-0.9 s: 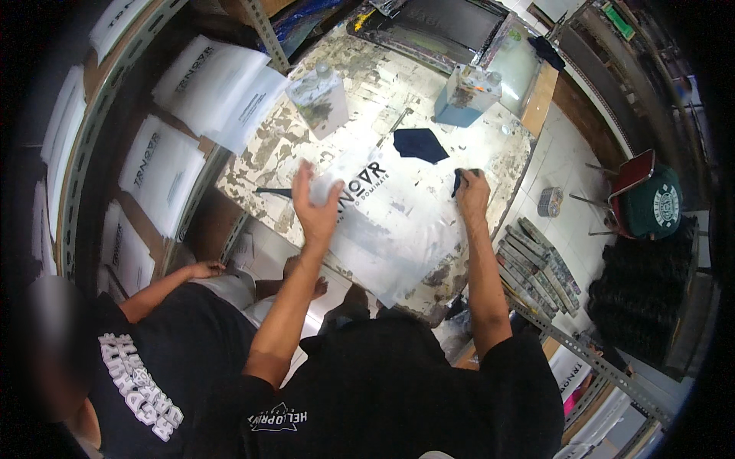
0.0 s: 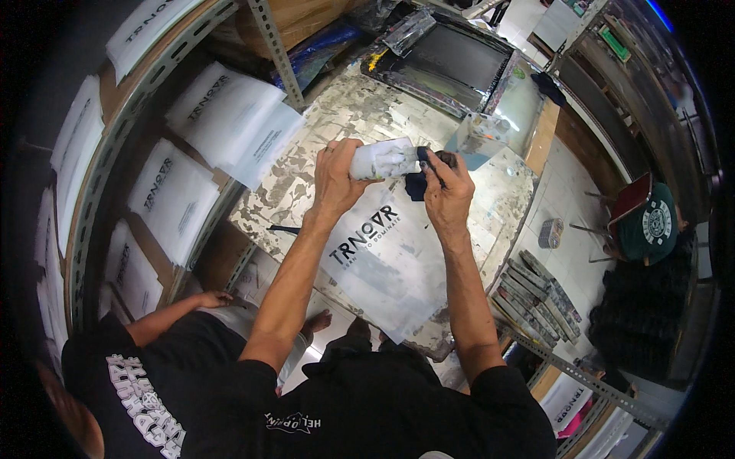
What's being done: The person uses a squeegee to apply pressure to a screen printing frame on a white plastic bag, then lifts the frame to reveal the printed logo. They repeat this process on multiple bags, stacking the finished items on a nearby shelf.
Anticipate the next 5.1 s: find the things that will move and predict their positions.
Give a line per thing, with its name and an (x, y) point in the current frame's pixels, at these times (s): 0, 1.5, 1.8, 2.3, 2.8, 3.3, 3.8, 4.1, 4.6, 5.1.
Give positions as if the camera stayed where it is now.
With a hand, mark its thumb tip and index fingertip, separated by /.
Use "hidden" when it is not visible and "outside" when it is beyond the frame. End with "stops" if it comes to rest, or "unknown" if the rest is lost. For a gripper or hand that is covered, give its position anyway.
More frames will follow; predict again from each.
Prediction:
translucent white plastic bottle: (382, 160) (343, 143) stops
small dark wiping rag: (438, 161) (426, 289) (413, 282) (430, 275) (457, 271) (457, 275) (438, 261) (432, 260) (445, 264) (396, 292)
left hand: (379, 177)/(364, 150) (373, 289)/(343, 263) (393, 328)/(370, 296) stops
right hand: (429, 167)/(429, 152) (425, 295)/(421, 283) (417, 290)/(410, 280) (430, 285)/(425, 274) (450, 282)/(447, 273) (453, 284)/(449, 274) (435, 272)/(431, 262) (430, 269)/(426, 260) (449, 270)/(446, 260) (400, 302)/(395, 292)

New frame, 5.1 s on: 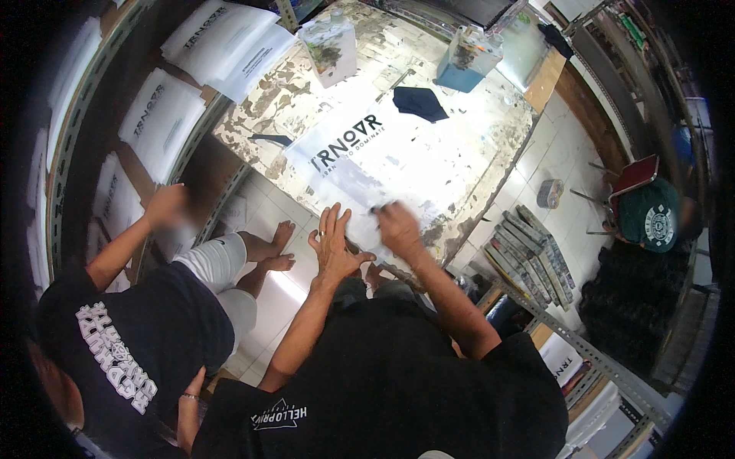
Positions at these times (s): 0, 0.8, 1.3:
small dark wiping rag: (379, 211) (466, 179) (474, 188)
left hand: (375, 259)/(347, 211) (367, 251)/(343, 208) (306, 151)/(296, 137)
right hand: (382, 223)/(377, 210) (465, 188)/(465, 176) (475, 186)/(479, 179)

